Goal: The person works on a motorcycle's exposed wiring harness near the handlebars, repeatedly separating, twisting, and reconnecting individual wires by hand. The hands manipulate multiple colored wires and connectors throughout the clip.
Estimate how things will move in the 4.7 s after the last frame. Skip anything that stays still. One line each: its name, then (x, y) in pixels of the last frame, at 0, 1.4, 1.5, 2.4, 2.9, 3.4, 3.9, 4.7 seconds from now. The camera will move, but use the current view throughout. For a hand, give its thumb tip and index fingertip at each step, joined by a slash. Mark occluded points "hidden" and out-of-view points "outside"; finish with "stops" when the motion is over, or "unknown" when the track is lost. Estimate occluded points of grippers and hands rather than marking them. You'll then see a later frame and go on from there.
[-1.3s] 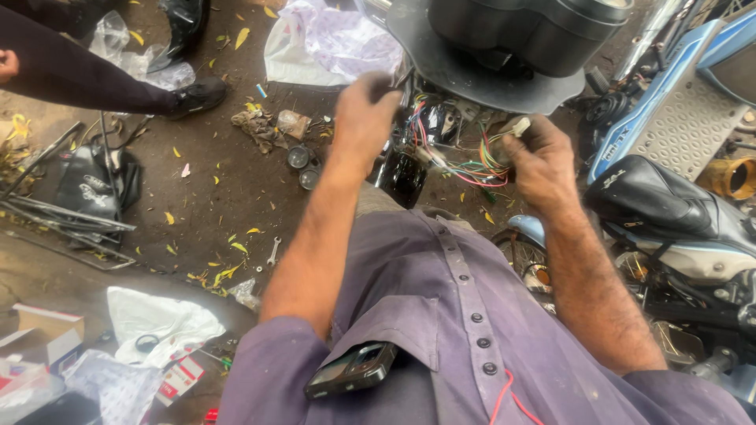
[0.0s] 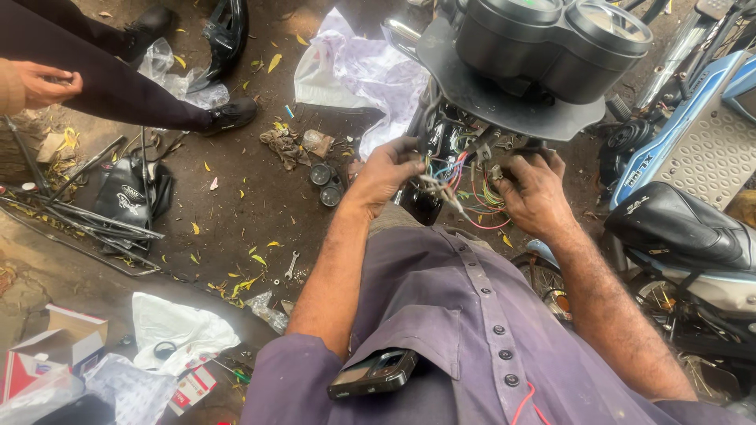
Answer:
bundle of colored wires with connectors: (461, 179) (444, 182) (445, 183) (451, 176) (467, 178) (469, 182) (468, 191) (466, 190)
left hand: (422, 165)/(423, 144) (417, 168)/(423, 139) (420, 168)/(436, 159) (426, 124)/(428, 122) (463, 156)/(462, 150) (463, 159)/(461, 153) (461, 171)/(463, 165) (465, 176)/(463, 172)
right hand: (500, 182)/(500, 166) (479, 198)/(448, 179) (479, 195)/(448, 176) (482, 193)/(456, 157) (482, 175)/(480, 158) (481, 178)/(481, 175) (484, 189)/(482, 183) (480, 181)/(478, 169)

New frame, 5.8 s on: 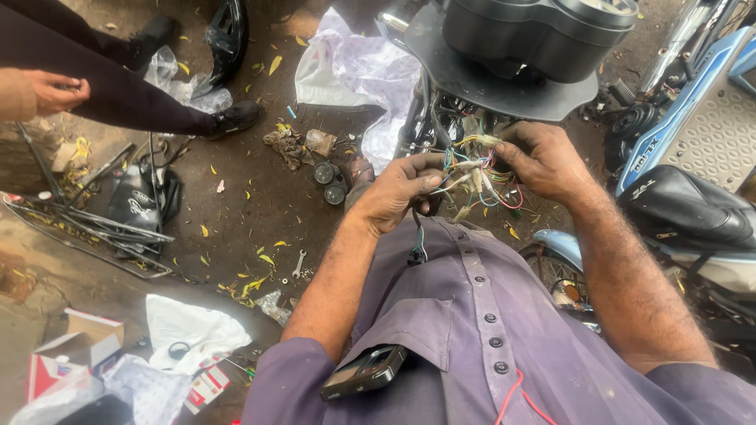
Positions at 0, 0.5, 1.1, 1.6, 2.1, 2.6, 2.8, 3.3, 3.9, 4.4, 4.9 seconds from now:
bundle of colored wires with connectors: (475, 175) (474, 174) (465, 172) (468, 166) (458, 163) (450, 163) (449, 166) (452, 168) (461, 170) (483, 164) (476, 158)
left hand: (442, 180)/(455, 163) (437, 185)/(445, 164) (430, 167)/(439, 161) (432, 159)/(446, 156) (419, 157)/(428, 154) (422, 158)/(431, 155) (420, 159)/(430, 156) (417, 160)/(426, 158) (412, 151)/(411, 146) (468, 146)/(464, 143) (466, 150)/(477, 140)
right hand: (497, 148)/(500, 142) (495, 152)/(500, 144) (467, 243)/(465, 230) (456, 197)/(448, 194) (479, 212)/(483, 202) (477, 192)/(470, 182) (476, 196)/(471, 182) (489, 184)/(473, 178) (510, 167)/(501, 161) (514, 161)/(507, 152) (498, 149)/(489, 145)

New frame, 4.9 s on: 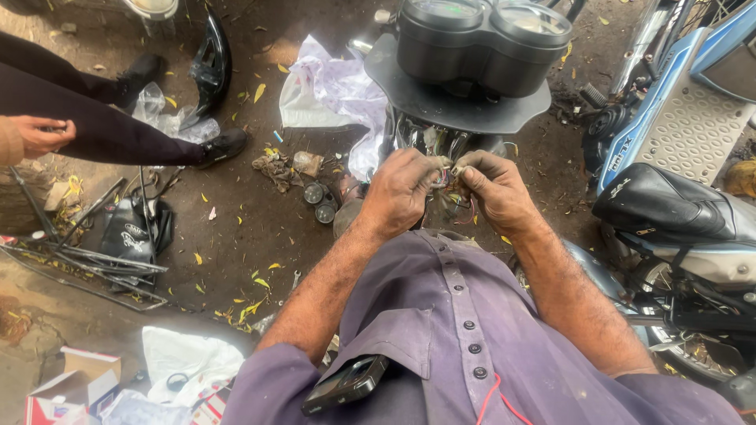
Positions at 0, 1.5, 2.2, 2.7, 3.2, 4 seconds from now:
bundle of colored wires with connectors: (446, 179) (433, 194) stops
left hand: (436, 173)/(444, 164) (412, 206)/(413, 198) (404, 167)/(388, 171) (399, 166)/(404, 160) (394, 175)/(403, 167) (405, 191)/(391, 164)
right hand: (467, 170)/(458, 166) (456, 183)/(456, 170) (482, 168)/(512, 134) (471, 184)/(463, 164) (460, 182)/(458, 170) (449, 179)/(442, 165)

